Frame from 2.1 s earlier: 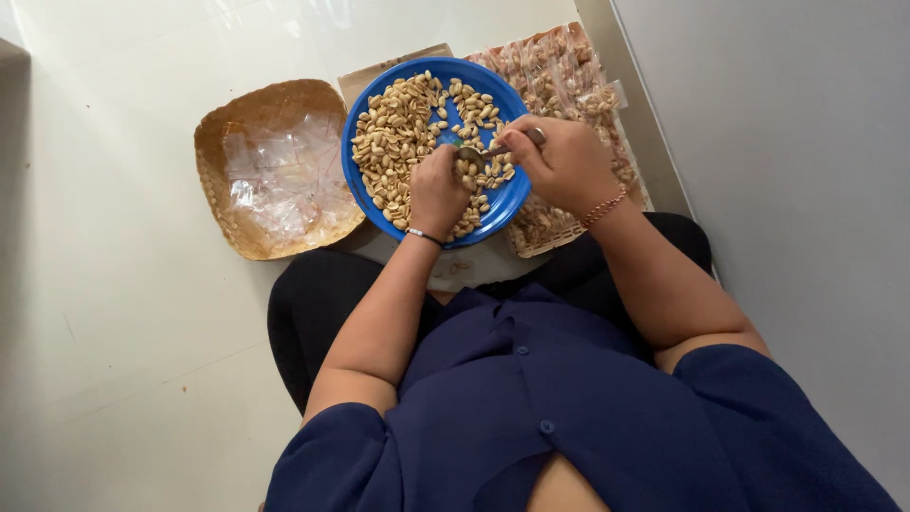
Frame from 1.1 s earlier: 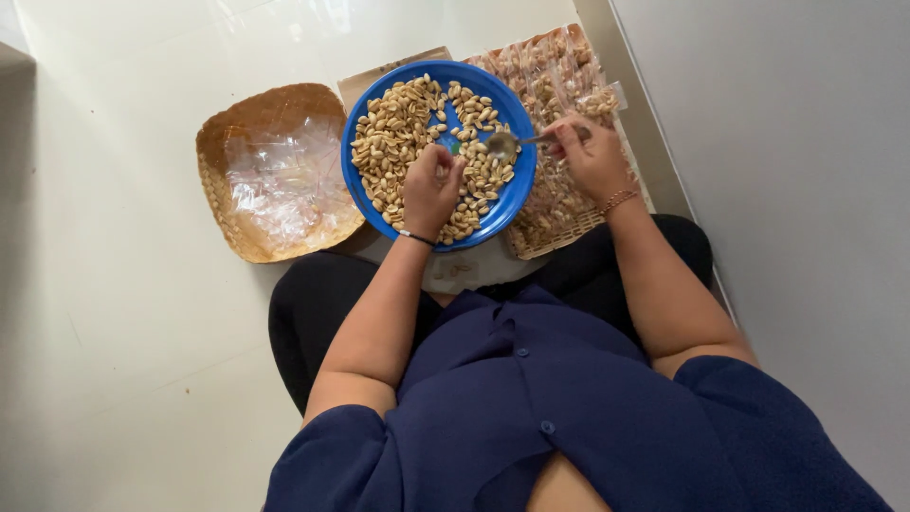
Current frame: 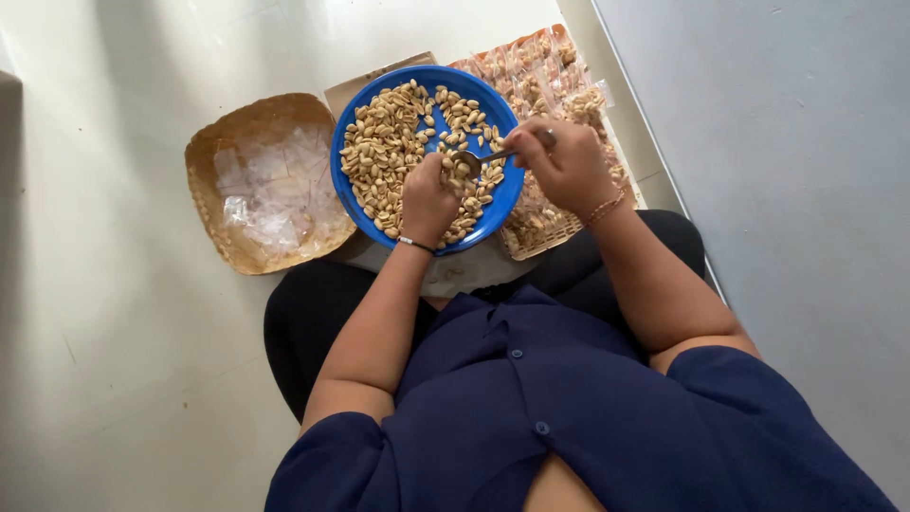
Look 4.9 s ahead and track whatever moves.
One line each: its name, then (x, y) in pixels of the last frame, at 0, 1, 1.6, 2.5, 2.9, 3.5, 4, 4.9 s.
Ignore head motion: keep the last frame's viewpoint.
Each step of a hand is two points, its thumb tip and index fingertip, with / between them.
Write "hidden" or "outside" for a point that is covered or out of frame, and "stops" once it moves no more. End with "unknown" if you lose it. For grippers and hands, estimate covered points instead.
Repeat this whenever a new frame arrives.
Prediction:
metal spoon with white handle: (500, 154) (495, 161) (505, 147) (512, 168) (510, 167) (510, 167) (509, 167) (505, 175)
small clear plastic bag: (452, 175) (449, 181) (448, 174) (423, 162) (421, 169) (418, 176) (414, 165) (403, 165)
left hand: (463, 173)/(449, 169) (452, 178)/(449, 170) (461, 175)/(448, 164) (421, 161)/(419, 143) (418, 157)/(414, 158) (422, 159)/(422, 166) (419, 169)/(410, 144) (403, 163)/(389, 132)
right hand: (516, 136)/(509, 148) (514, 155)/(501, 158) (530, 135)/(520, 142) (541, 148)/(542, 145) (540, 149)/(541, 144) (541, 149)/(541, 147) (540, 150)/(540, 147) (576, 128)/(572, 130)

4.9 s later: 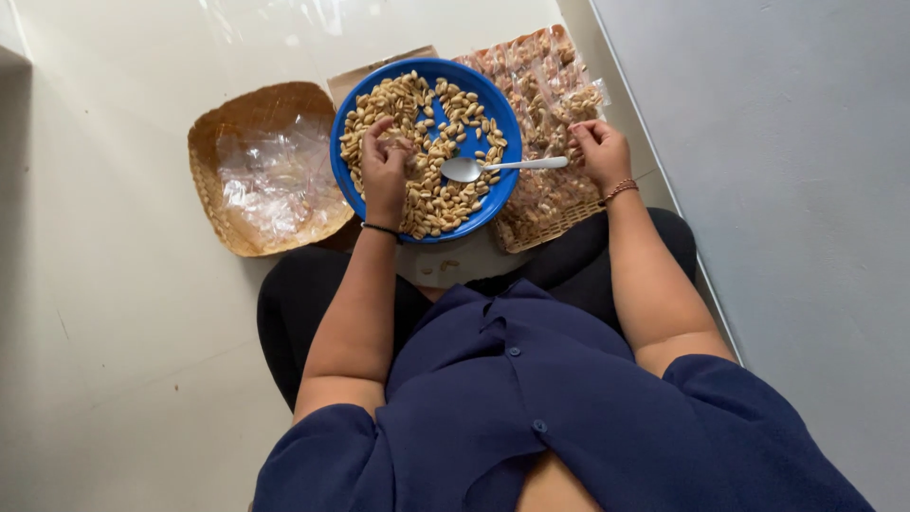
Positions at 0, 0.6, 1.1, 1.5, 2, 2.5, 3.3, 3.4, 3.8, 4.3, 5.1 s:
small clear plastic bag: (404, 154) (402, 154) (406, 159) (404, 157) (404, 155) (404, 151) (464, 171) (464, 174) (492, 151) (583, 108) (577, 99)
single peanut: hidden hidden hidden hidden (447, 122) (633, 342) hidden hidden hidden hidden hidden
left hand: (404, 151)/(391, 120) (413, 150)/(400, 128) (411, 146)/(409, 145) (413, 153)/(411, 146) (416, 155)/(416, 147) (404, 160)/(409, 147) (470, 175)/(440, 124) (470, 176)/(446, 126) (488, 183)/(440, 116) (434, 152)/(398, 104) (271, 155)/(246, 144)
right hand: (575, 126)/(571, 128) (586, 121)/(576, 124) (537, 129)/(536, 129) (443, 111)/(454, 112) (445, 125)/(456, 123) (646, 341)/(639, 319) (475, 188)/(473, 149) (472, 181)/(472, 160) (506, 144)/(507, 143) (577, 111)/(586, 115) (585, 94)/(589, 75)

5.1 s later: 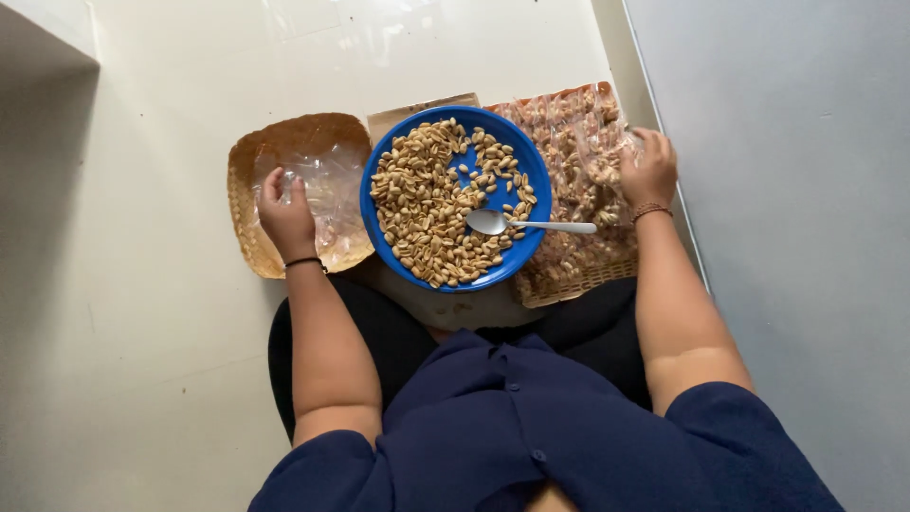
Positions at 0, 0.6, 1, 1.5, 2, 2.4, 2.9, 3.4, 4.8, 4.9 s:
small clear plastic bag: hidden hidden hidden hidden hidden hidden hidden hidden (269, 192) (272, 171)
left hand: (303, 180)/(281, 168) (348, 217)/(343, 208) (343, 222)/(340, 223) (335, 232)/(338, 232) (355, 230)/(356, 227) (357, 227)/(355, 226) (348, 212)/(346, 210) (336, 161)/(313, 141) (280, 204)/(242, 187) (282, 187)/(257, 170)
right hand: (622, 153)/(629, 136) (595, 168)/(589, 162) (612, 159)/(610, 148) (617, 167)/(610, 162) (625, 164)/(618, 161) (627, 162)/(619, 157) (630, 160)/(623, 157) (634, 163)/(627, 160) (648, 159)/(644, 151) (659, 154)/(656, 145)

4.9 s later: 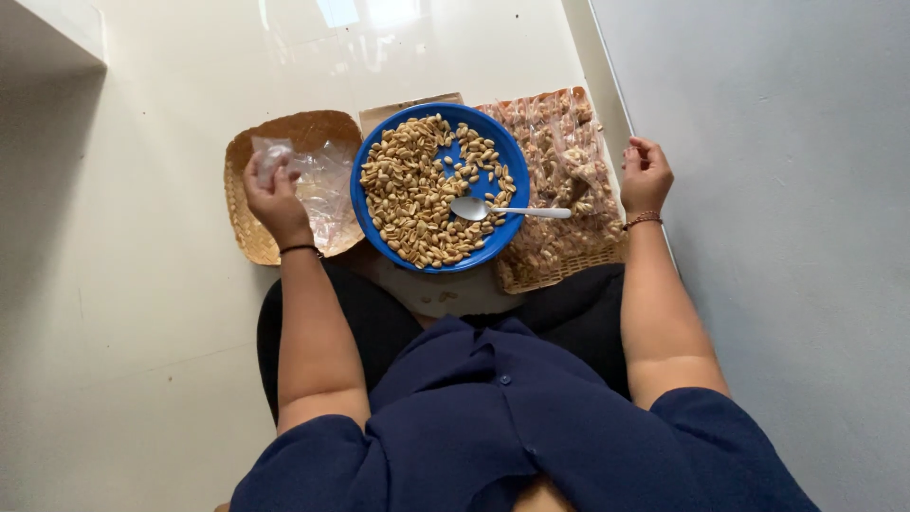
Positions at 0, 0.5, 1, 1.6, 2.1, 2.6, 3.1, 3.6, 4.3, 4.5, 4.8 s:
small clear plastic bag: (272, 156) (430, 143) (481, 173) (469, 209) (470, 208) (463, 222) (457, 243) (458, 243) (455, 227) (461, 215) (466, 193)
left hand: (280, 172)/(258, 155) (420, 160)/(424, 148) (455, 188)/(460, 178) (468, 199)/(473, 201) (466, 205)/(466, 206) (460, 215)/(465, 218) (459, 221)/(461, 228) (457, 220)/(461, 224) (456, 212)/(455, 219) (462, 208)/(459, 211) (462, 193)/(452, 198)
right hand: (634, 149)/(631, 140) (514, 170)/(508, 154) (513, 164)/(510, 165) (466, 210)/(473, 198) (481, 201)/(474, 197) (471, 216)/(469, 219) (463, 232)/(461, 228) (461, 229)/(471, 230) (464, 223)/(464, 219) (472, 218)/(467, 215) (474, 200)/(470, 198)

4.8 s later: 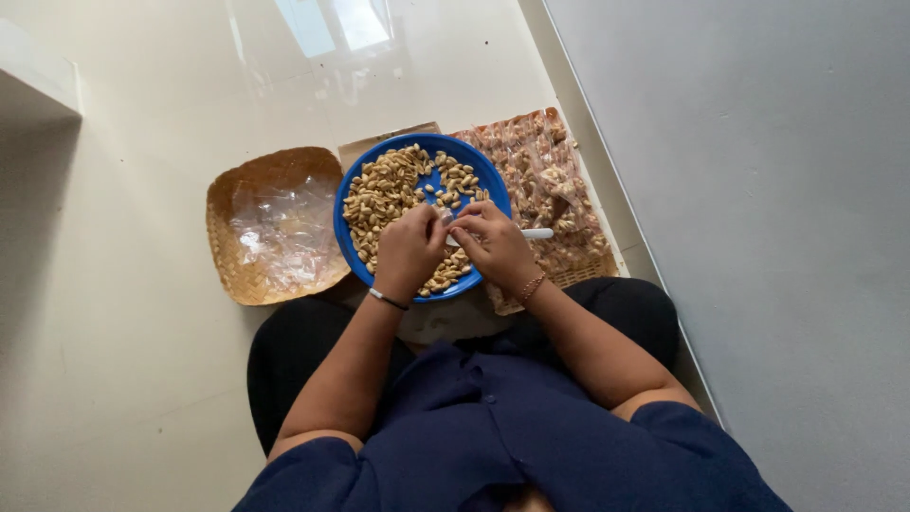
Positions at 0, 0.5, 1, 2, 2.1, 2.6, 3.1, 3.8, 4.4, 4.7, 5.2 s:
metal spoon with white handle: (498, 235) (498, 235) (498, 235) (498, 235) (498, 235) (498, 235) (495, 235) (493, 226) (496, 210) (521, 173) (457, 172)
small clear plastic bag: (446, 223) (447, 211) (424, 201) (469, 242) (460, 240) (384, 219) (366, 225) (379, 226) (384, 189) (393, 180) (417, 194)
left hand: (443, 223)/(434, 229) (444, 218)/(438, 221) (447, 220)/(441, 223) (478, 251)/(473, 241) (475, 244)/(461, 233) (408, 213)/(392, 223) (380, 215)/(369, 224) (396, 212)/(386, 222) (408, 187)/(388, 195) (415, 176)/(394, 181) (423, 188)/(420, 193)
right hand: (455, 231)/(451, 229) (455, 219)/(445, 205) (457, 211)/(446, 204) (479, 261)/(468, 261) (515, 274)/(485, 271) outside (514, 243)/(513, 219) (522, 202)/(513, 219) (520, 200)/(506, 202) (551, 157)/(537, 165) (466, 151)/(458, 165)

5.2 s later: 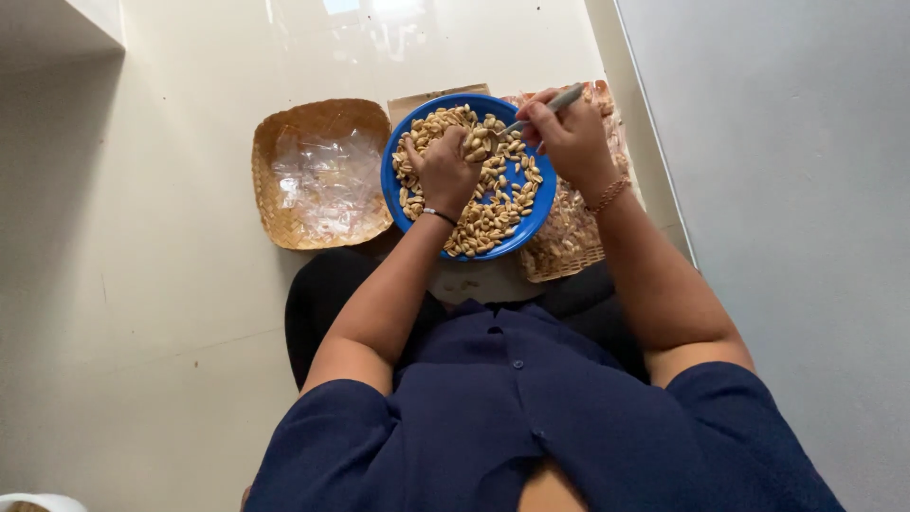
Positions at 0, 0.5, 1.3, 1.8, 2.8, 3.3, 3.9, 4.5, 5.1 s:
metal spoon with white handle: (522, 124) (506, 137) (518, 176) (557, 156) (518, 164) (509, 167) (547, 185) (543, 178) (510, 168)
small clear plastic bag: (468, 148) (471, 160) (450, 175) (459, 178) (470, 181) (472, 187) (441, 181) (447, 175) (477, 185)
left hand: (475, 142)/(471, 147) (484, 159)/(475, 153) (462, 169)/(449, 172) (468, 175)/(457, 183) (486, 188)/(479, 170) (484, 185)/(473, 172) (452, 169)/(443, 170) (462, 165)/(446, 167) (487, 186)/(477, 175)
right hand: (533, 103)/(521, 118) (508, 128)/(503, 130) (531, 164)/(516, 170) (580, 142)/(561, 149) (533, 151)/(517, 158) (517, 161)/(511, 164) (556, 167)/(550, 176) (560, 164)/(545, 171) (512, 161)/(509, 162)

